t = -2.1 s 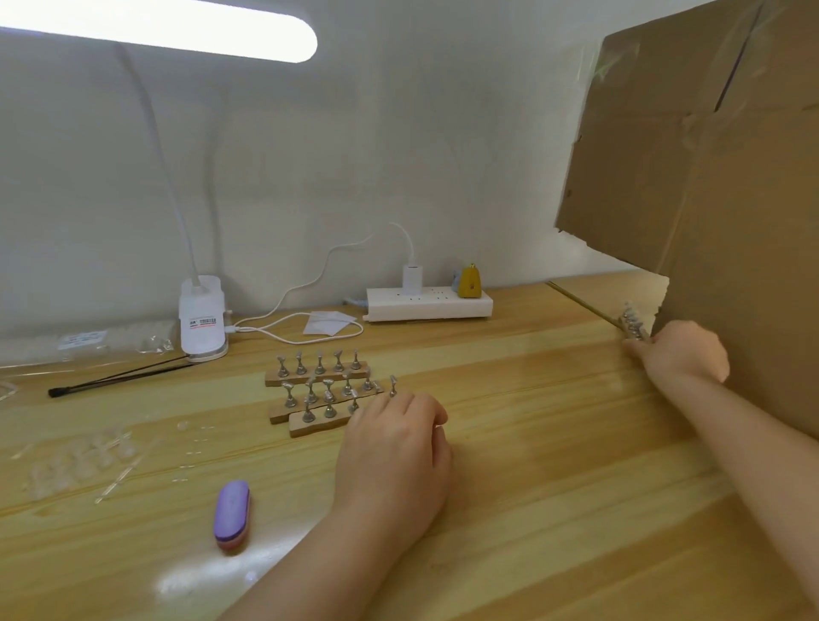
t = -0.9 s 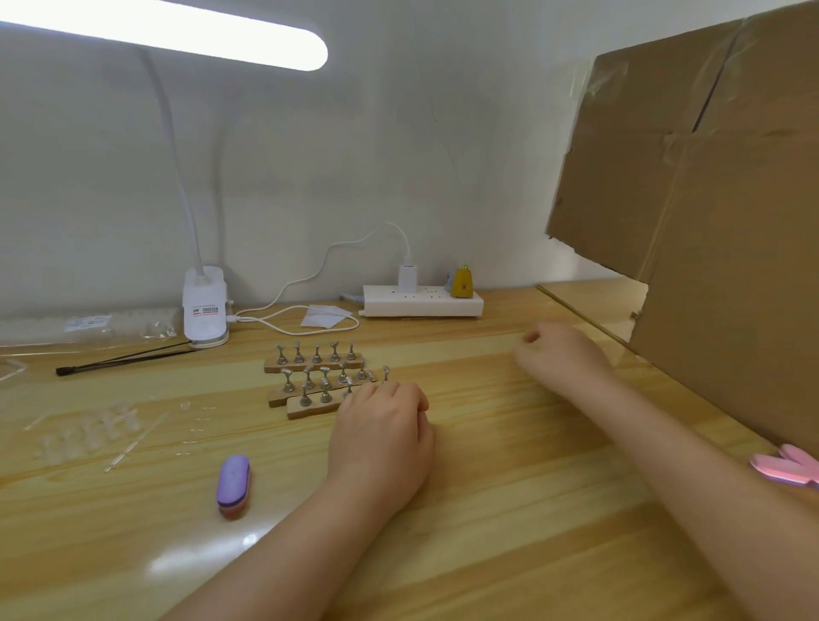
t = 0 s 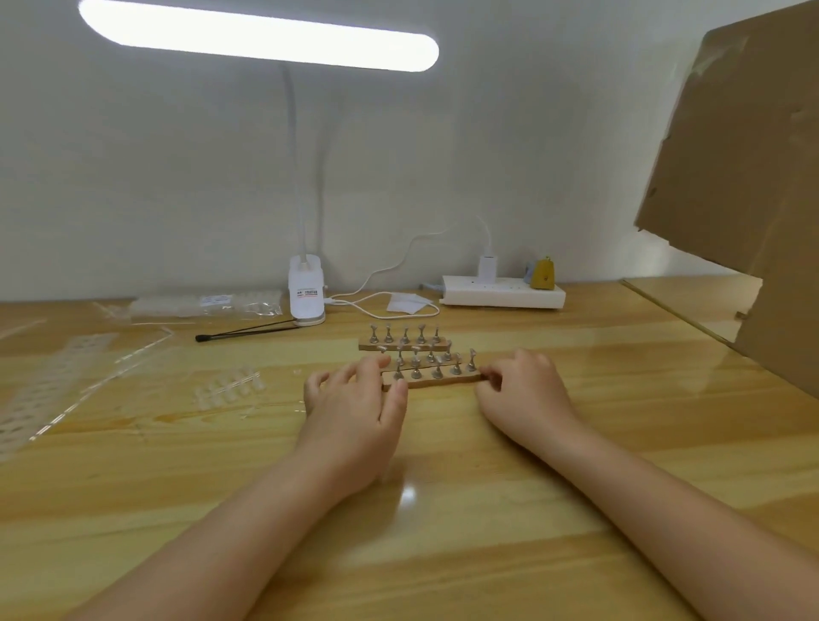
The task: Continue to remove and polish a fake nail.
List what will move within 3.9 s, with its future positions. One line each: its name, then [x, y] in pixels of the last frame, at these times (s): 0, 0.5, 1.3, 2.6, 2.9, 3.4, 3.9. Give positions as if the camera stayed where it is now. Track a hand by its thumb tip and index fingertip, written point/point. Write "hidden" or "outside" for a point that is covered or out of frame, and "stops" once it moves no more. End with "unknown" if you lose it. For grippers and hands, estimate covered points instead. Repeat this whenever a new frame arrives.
wooden board with metal nail stands: [433, 378] [411, 407] [396, 423] stops
strip of clear fake nails: [230, 389] [230, 389] hidden [241, 378] [237, 340] [396, 375] [381, 394]
small metal nail stand: [472, 361] [458, 384] [447, 383] [447, 383] [447, 383] hidden hidden
left hand: [396, 371]/[391, 352] [329, 351]/[327, 351] [289, 383]/[298, 394] [255, 374]/[234, 346] [251, 337]/[217, 313] [407, 406]/[382, 349] [406, 383]/[402, 381]
right hand: [484, 375]/[477, 375] [469, 390]/[463, 391] [450, 393]/[449, 374] [451, 394]/[450, 376] [461, 391]/[458, 374] [412, 392]/[399, 396] [412, 400]/[403, 398]

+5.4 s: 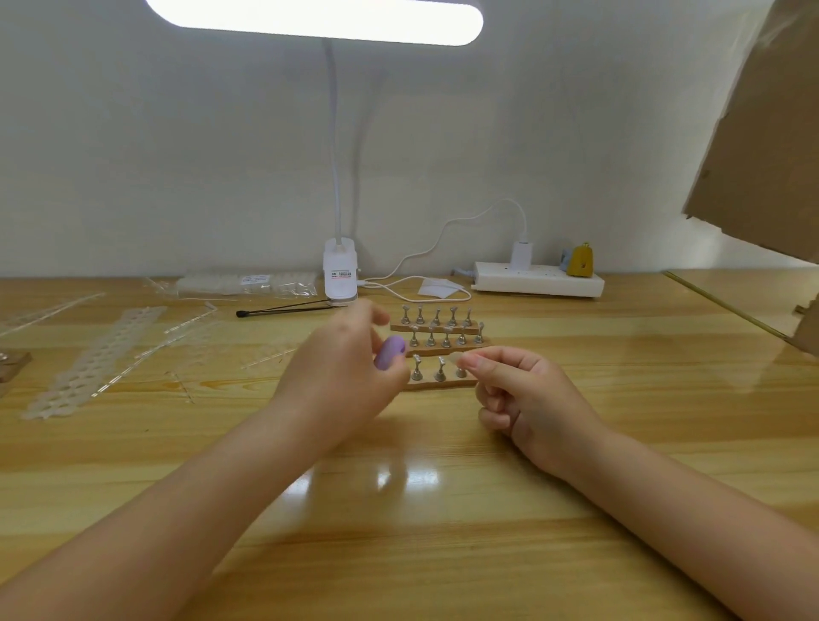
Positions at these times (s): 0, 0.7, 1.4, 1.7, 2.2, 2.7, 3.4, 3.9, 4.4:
purple nail buffer: [389, 352] [426, 367] [431, 371] [452, 368] [444, 366] [461, 380] [457, 386] [454, 390] hidden
left hand: [405, 338]/[391, 315] [425, 373]/[434, 333] [430, 374]/[436, 354] [447, 369]/[457, 345] [444, 366]/[451, 342] [440, 373]/[453, 366] [447, 377]/[456, 377] [447, 371]/[457, 372] [473, 400]/[493, 392]
right hand: [460, 369]/[449, 367] [464, 368]/[461, 377] [465, 369]/[464, 380] [453, 374]/[461, 384] [460, 367]/[455, 374] [458, 377]/[454, 385] [451, 366]/[448, 394] [459, 365]/[454, 389] [442, 388]/[439, 396]

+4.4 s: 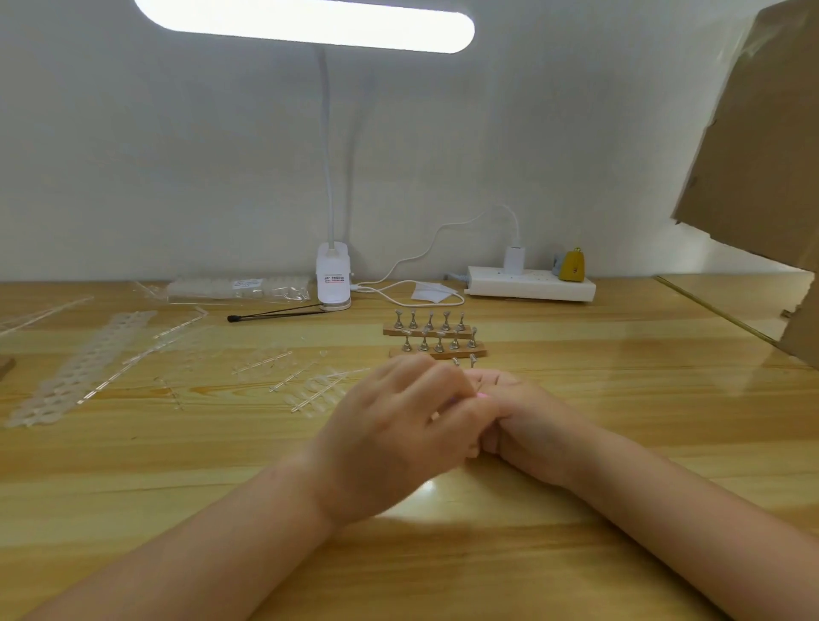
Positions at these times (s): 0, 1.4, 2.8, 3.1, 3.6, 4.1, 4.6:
purple nail buffer: hidden hidden [418, 370] [440, 375] [428, 371] [436, 379] [444, 388]
clear fake nail: hidden hidden [437, 371] [454, 369] [457, 363] hidden hidden
left hand: [465, 406]/[485, 397] [449, 391]/[475, 391] [415, 378]/[426, 359] [434, 375]/[448, 353] [414, 375]/[429, 358] [458, 390]/[486, 385] [424, 384]/[452, 365]
right hand: [434, 393]/[431, 402] [439, 372]/[433, 390] [445, 381]/[432, 382] [451, 374]/[436, 381] [454, 369]/[450, 386] [446, 395]/[447, 403] [449, 382]/[466, 399]

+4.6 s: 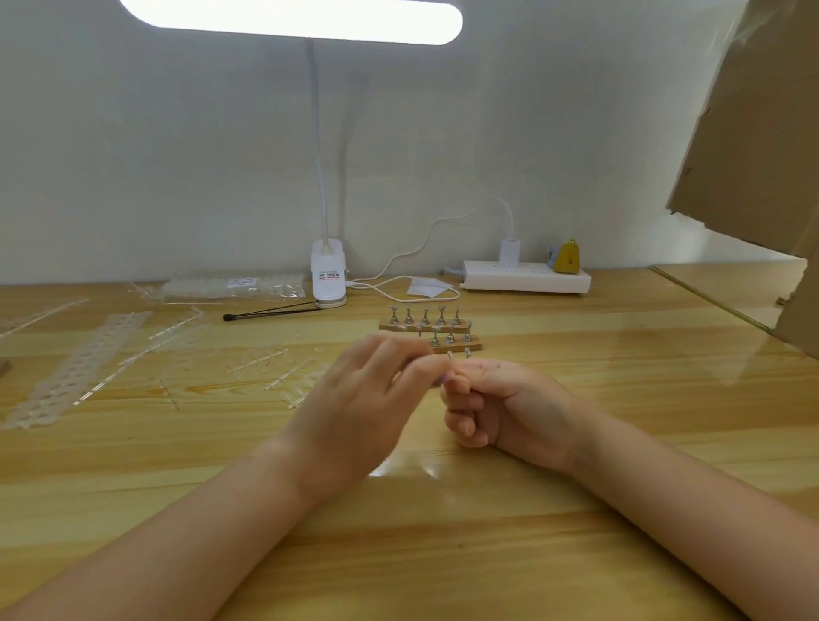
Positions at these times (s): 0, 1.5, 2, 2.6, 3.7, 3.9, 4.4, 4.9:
purple nail buffer: [439, 382] [413, 360] [415, 408] stops
clear fake nail: hidden [453, 350] [444, 367] [367, 351] [386, 348] [424, 365] [431, 374] [434, 375]
small metal nail stand: hidden hidden hidden [468, 363] [470, 357] [451, 365] [441, 377] [439, 377]
left hand: [420, 378]/[446, 358] [383, 360]/[407, 349] [459, 392]/[446, 372] [375, 342]/[356, 345] [392, 349]/[378, 343] [433, 372]/[421, 358] [441, 380]/[425, 364] [444, 381]/[429, 366]
right hand: [444, 376]/[461, 392] [449, 352]/[459, 384] [444, 360]/[445, 392] [490, 359]/[484, 348] [466, 361]/[462, 360] [445, 372]/[440, 366] [438, 384]/[427, 375] [437, 386]/[426, 375]

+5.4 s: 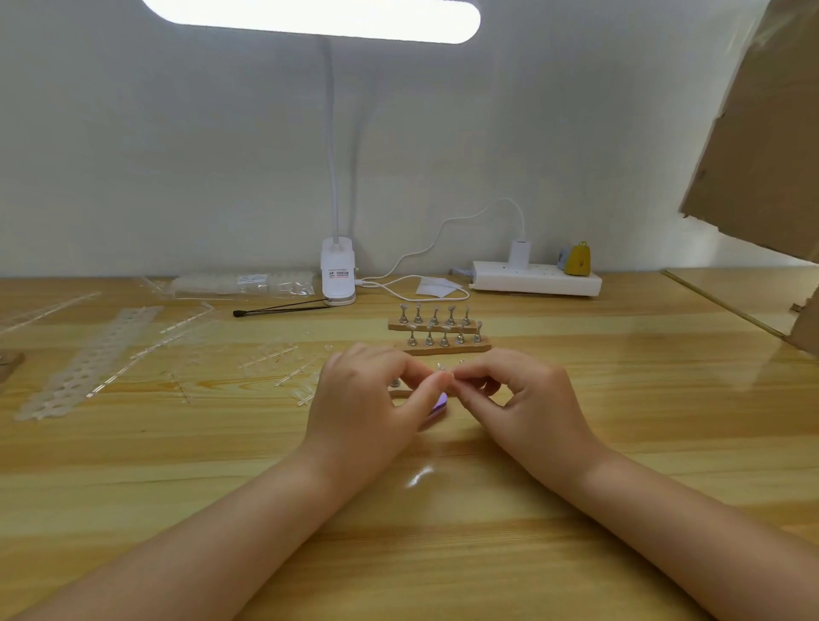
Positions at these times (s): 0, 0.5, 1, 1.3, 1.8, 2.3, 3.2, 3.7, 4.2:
strip of clear fake nails: [306, 387] [306, 387] hidden hidden hidden [404, 312] [440, 356] [422, 358] [407, 361]
clear fake nail: [449, 374] [449, 388] [473, 353] [486, 353] [483, 365] hidden hidden hidden hidden
small metal nail stand: [457, 372] [463, 366] [469, 361] [484, 361] [482, 374] hidden hidden hidden hidden
clear fake nail: hidden hidden hidden hidden hidden hidden hidden [466, 368] [443, 381]
left hand: [451, 374]/[437, 385] [451, 390]/[438, 406] [420, 348]/[414, 365] [348, 363]/[319, 362] [346, 373]/[313, 388] [382, 309]/[372, 332] [435, 360]/[433, 349] [429, 369]/[433, 371] [402, 358]/[403, 355]
right hand: [448, 384]/[446, 376] [456, 391]/[452, 386] [469, 363]/[469, 366] [478, 358]/[485, 371] [459, 383]/[477, 371] [459, 360]/[464, 386] [449, 364]/[442, 362] [454, 364]/[457, 375] [447, 387]/[451, 389]

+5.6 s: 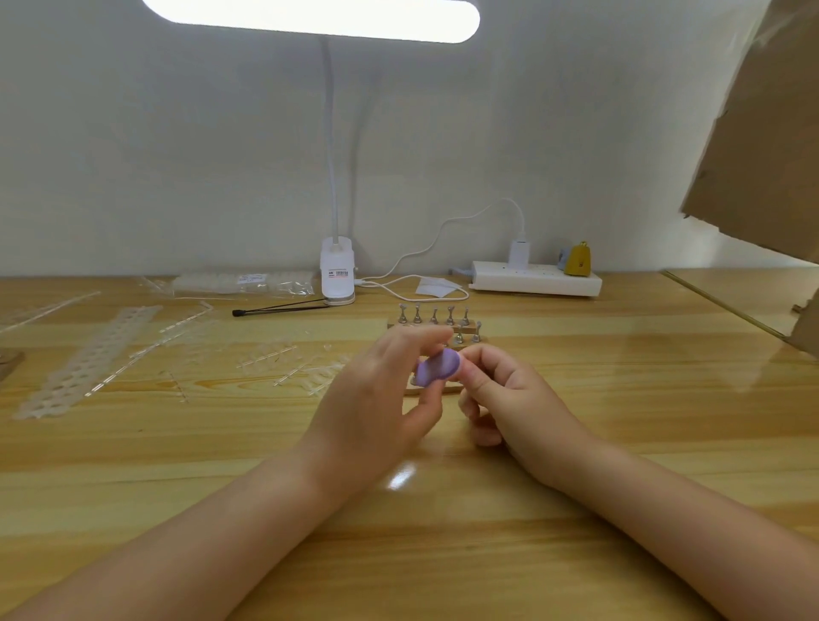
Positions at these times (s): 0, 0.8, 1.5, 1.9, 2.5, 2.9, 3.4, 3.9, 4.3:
purple nail buffer: [436, 366] [425, 362] [438, 366] [473, 381] [454, 382] [462, 385] [468, 384] [451, 373] [490, 404]
left hand: [437, 383]/[446, 335] [424, 371]/[431, 324] [442, 370]/[443, 339] [466, 382]/[482, 350] [438, 370]/[468, 352] [451, 373]/[475, 352] [454, 390]/[483, 354] [442, 372]/[464, 342] [473, 387]/[499, 368]
right hand: [448, 361]/[444, 380] [459, 352]/[454, 374] [461, 351]/[453, 371] [448, 362]/[434, 369] [454, 368]/[460, 383] [450, 366]/[440, 373] [446, 371]/[434, 373] [453, 362]/[455, 383] [441, 379]/[424, 379]

